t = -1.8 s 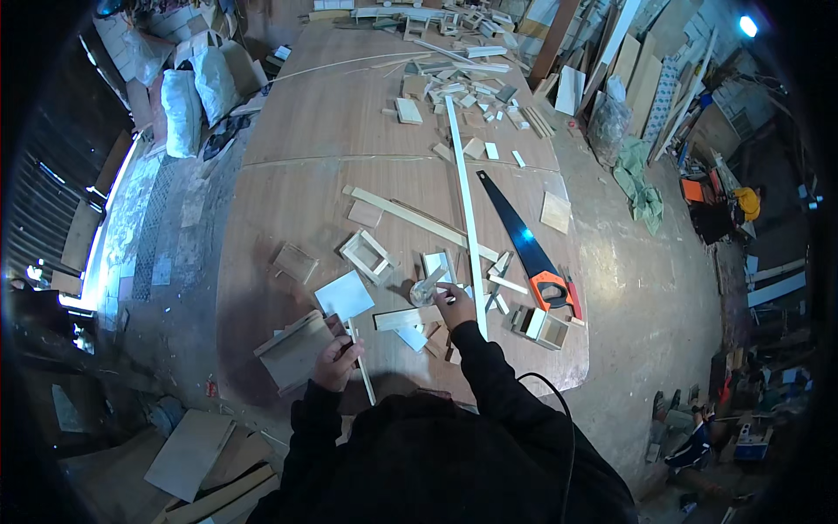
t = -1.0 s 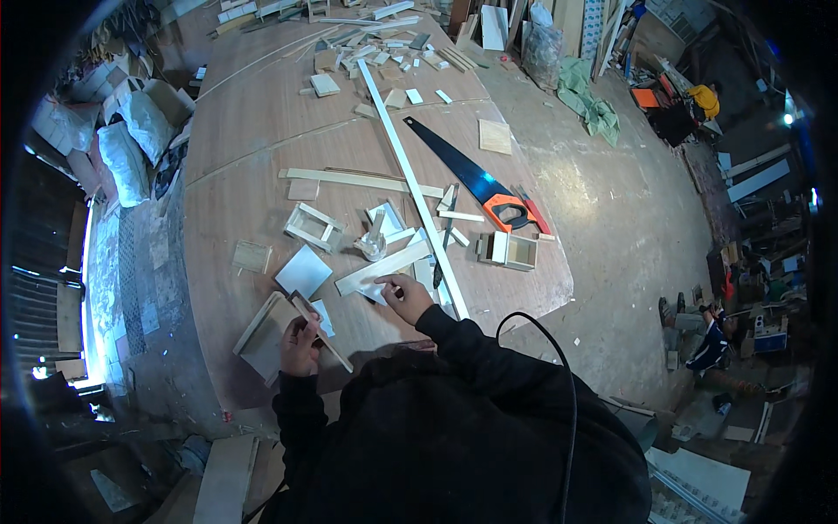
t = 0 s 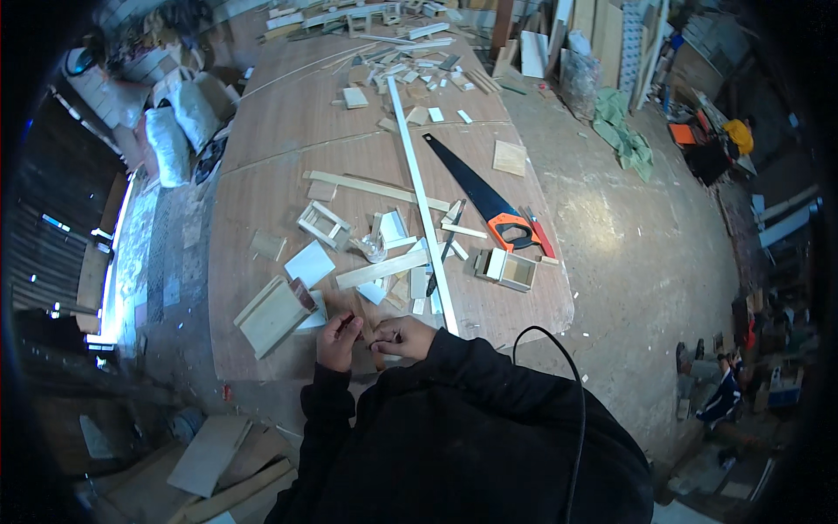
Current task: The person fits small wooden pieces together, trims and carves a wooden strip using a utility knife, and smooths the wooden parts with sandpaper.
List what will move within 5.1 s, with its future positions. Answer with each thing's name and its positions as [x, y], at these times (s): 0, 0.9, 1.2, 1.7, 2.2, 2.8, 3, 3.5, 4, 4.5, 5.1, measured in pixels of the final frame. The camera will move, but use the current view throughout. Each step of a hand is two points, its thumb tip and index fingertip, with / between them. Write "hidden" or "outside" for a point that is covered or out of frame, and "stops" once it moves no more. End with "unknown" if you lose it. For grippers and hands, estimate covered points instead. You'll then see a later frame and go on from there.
longer thin wooden strip: [368, 335] [426, 336] [423, 351] [465, 296] [501, 278] stops
left hand: [356, 319]/[357, 316] [418, 358]/[421, 355] [427, 371]/[426, 365] [459, 325]/[462, 326] [494, 297]/[495, 299] [492, 298]/[493, 301] [492, 297]/[494, 299] [486, 313]/[487, 318] [488, 313]/[488, 317] [487, 314]/[488, 318] [492, 300]/[489, 300]
right hand: [378, 347]/[376, 344] [440, 340]/[433, 338] [437, 336]/[434, 339] [504, 263]/[495, 264] [544, 253]/[537, 257] [514, 248]/[511, 239] [510, 250]/[507, 240] [507, 258]/[505, 253] stops

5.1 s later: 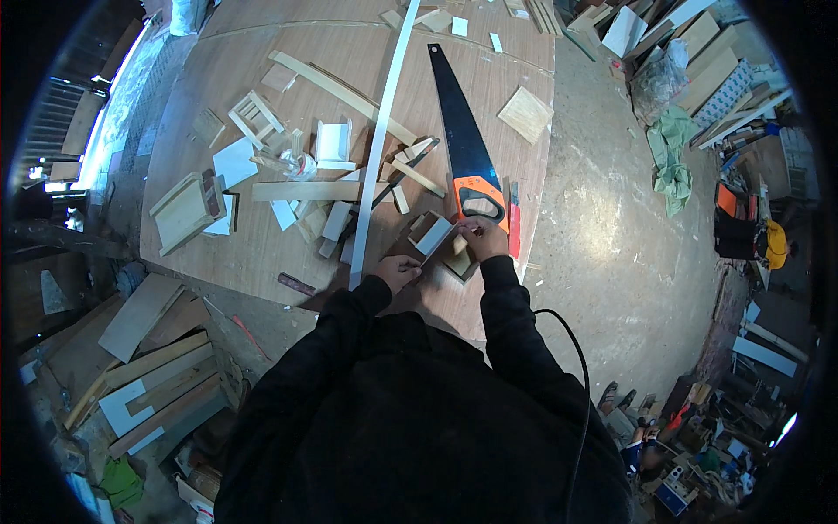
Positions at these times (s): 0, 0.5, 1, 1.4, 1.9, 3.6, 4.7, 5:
longer thin wooden strip: [436, 248] [440, 244] [442, 243] [441, 243] [442, 245] [421, 251] [320, 323] [314, 324]
left hand: [419, 270]/[419, 266] [425, 267]/[423, 263] [425, 267]/[422, 264] [425, 267]/[423, 265] [425, 269]/[423, 266] [406, 271]/[412, 263] [316, 337]/[318, 334] [308, 335]/[311, 328]
right hand: [460, 229]/[463, 223] [463, 226]/[466, 219] [462, 226]/[466, 218] [463, 226]/[467, 219] [465, 226]/[467, 219] [461, 218]/[456, 216] [339, 314]/[340, 313] [331, 316]/[330, 312]

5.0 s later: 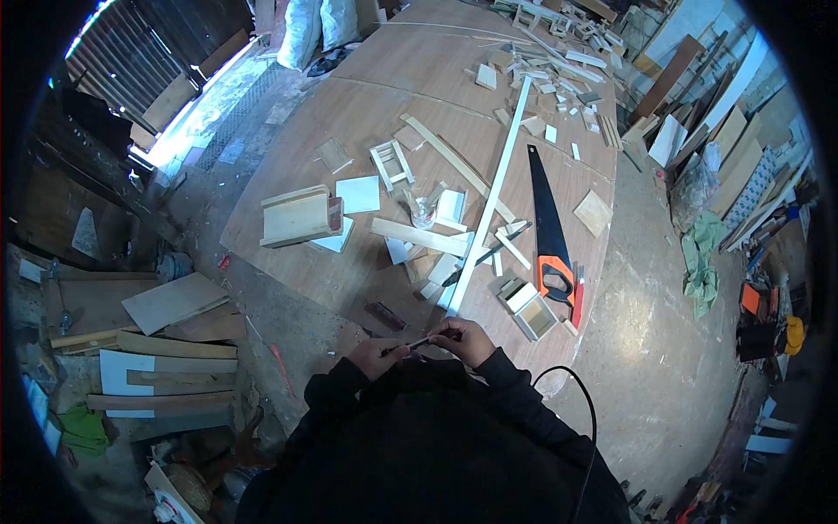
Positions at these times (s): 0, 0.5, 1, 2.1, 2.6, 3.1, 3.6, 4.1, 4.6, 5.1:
longer thin wooden strip: [414, 345] [351, 298] [347, 277] [372, 284] [373, 292] [379, 315] [429, 403] [440, 422] [421, 417] [416, 421]
left hand: [407, 352]/[406, 349] [351, 309]/[349, 300] [345, 287]/[340, 281] [358, 286]/[359, 287] [352, 292]/[355, 285] [365, 321]/[373, 305] [418, 412]/[420, 395] [426, 431]/[421, 415] [399, 415]/[401, 406] [381, 411]/[382, 407]
right hand: [434, 339]/[432, 336] [428, 328]/[430, 316] [449, 315]/[474, 307] [390, 285]/[395, 283] [387, 306]/[392, 290] [390, 323]/[396, 319] [438, 416]/[445, 405] [464, 437]/[464, 435] [447, 435]/[455, 429] [447, 434]/[453, 429]

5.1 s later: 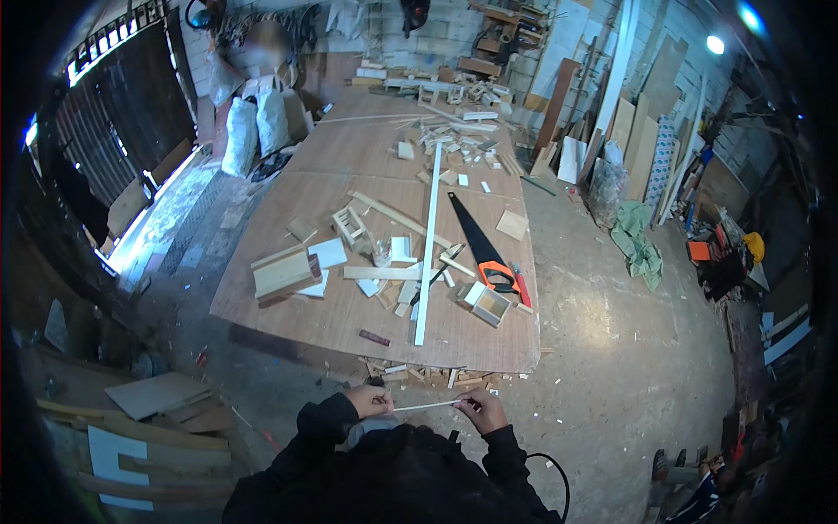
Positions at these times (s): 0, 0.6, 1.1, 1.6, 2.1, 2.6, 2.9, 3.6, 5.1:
longer thin wooden strip: [424, 406] [440, 421] [445, 421] [473, 375] [427, 379] [458, 348] [468, 332] [474, 314] [459, 344]
shorter pale wooden strip: [457, 265] [457, 265] [457, 265] [457, 265] [457, 265] [457, 265] [457, 265] [459, 258] [456, 339]
left hand: [391, 407]/[390, 406] [410, 429]/[409, 430] [405, 413]/[403, 417] [385, 374]/[376, 354] [423, 376]/[429, 378] [436, 341]/[435, 341] [449, 278]/[452, 275] [451, 264]/[448, 262] [453, 345]/[458, 336]
right hand: [455, 407]/[458, 402] [473, 414]/[475, 408] [479, 414]/[480, 409] [492, 406]/[492, 401] [447, 414]/[448, 407] [461, 368]/[458, 366] [471, 348]/[467, 344] [472, 330]/[475, 326] [447, 371]/[454, 361]

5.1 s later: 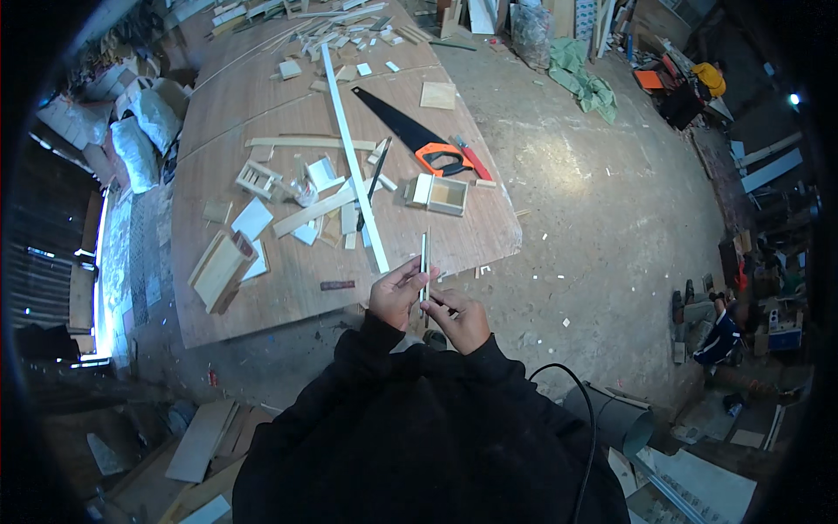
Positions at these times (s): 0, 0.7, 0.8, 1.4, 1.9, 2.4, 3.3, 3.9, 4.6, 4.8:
longer thin wooden strip: [427, 269] [402, 314] [393, 310] [356, 250] [358, 231] [391, 252] [544, 218] [526, 173] [479, 197] [474, 184]
shorter pale wooden strip: [422, 266] [397, 315] [388, 312] [348, 246] [351, 225] [380, 232] [440, 202] [440, 197] stops
left hand: [421, 274]/[422, 257] [398, 321]/[396, 299] [390, 317]/[389, 295] [349, 251]/[357, 238] [351, 231]/[363, 218] [377, 227]/[393, 227] [440, 199]/[435, 200] [427, 200]/[422, 199] [428, 211]/[424, 211] [444, 199]/[434, 197]
right hand: [427, 307]/[429, 289] [408, 355]/[410, 333] [402, 353]/[404, 331] [348, 293]/[360, 274] [341, 269]/[359, 258] [380, 273]/[393, 266] [536, 231]/[534, 232] [523, 186]/[521, 187] [480, 211]/[485, 212] [481, 201]/[484, 205]

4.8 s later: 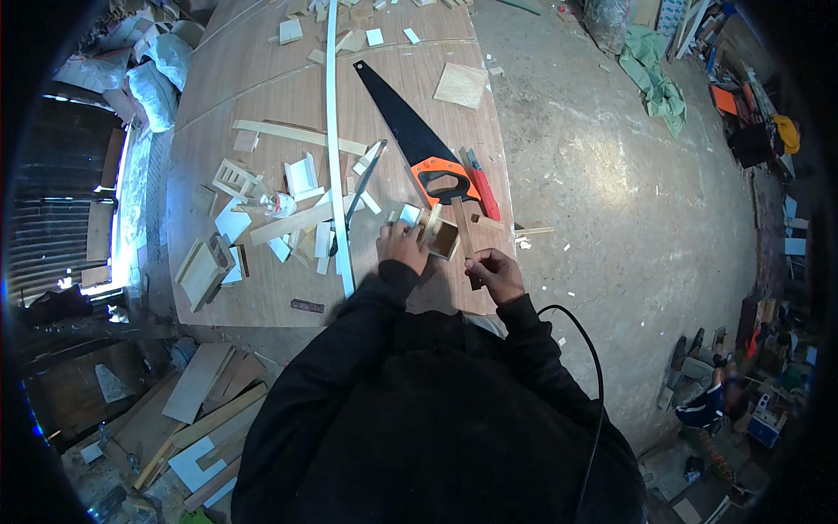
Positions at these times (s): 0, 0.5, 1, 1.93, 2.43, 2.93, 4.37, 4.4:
longer thin wooden strip: [465, 236] [462, 242] [365, 256] [231, 383] [220, 389] [228, 389] [274, 372] [273, 372]
shorter pale wooden strip: [428, 227] [427, 227] [355, 257] [228, 383] [217, 389] [227, 390] [271, 374] [272, 374]
left hand: [430, 238]/[420, 231] [430, 233]/[438, 229] [355, 272]/[363, 242] [227, 398]/[230, 374] [225, 402]/[219, 379] [228, 403]/[230, 379] [264, 388]/[252, 378] [265, 388]/[254, 378]
right hand: [467, 263]/[472, 264] [482, 272]/[480, 268] [403, 293]/[394, 267] [258, 406]/[243, 384] [243, 413]/[232, 392] [253, 413]/[242, 392] [285, 370]/[288, 358] [286, 369]/[288, 358]

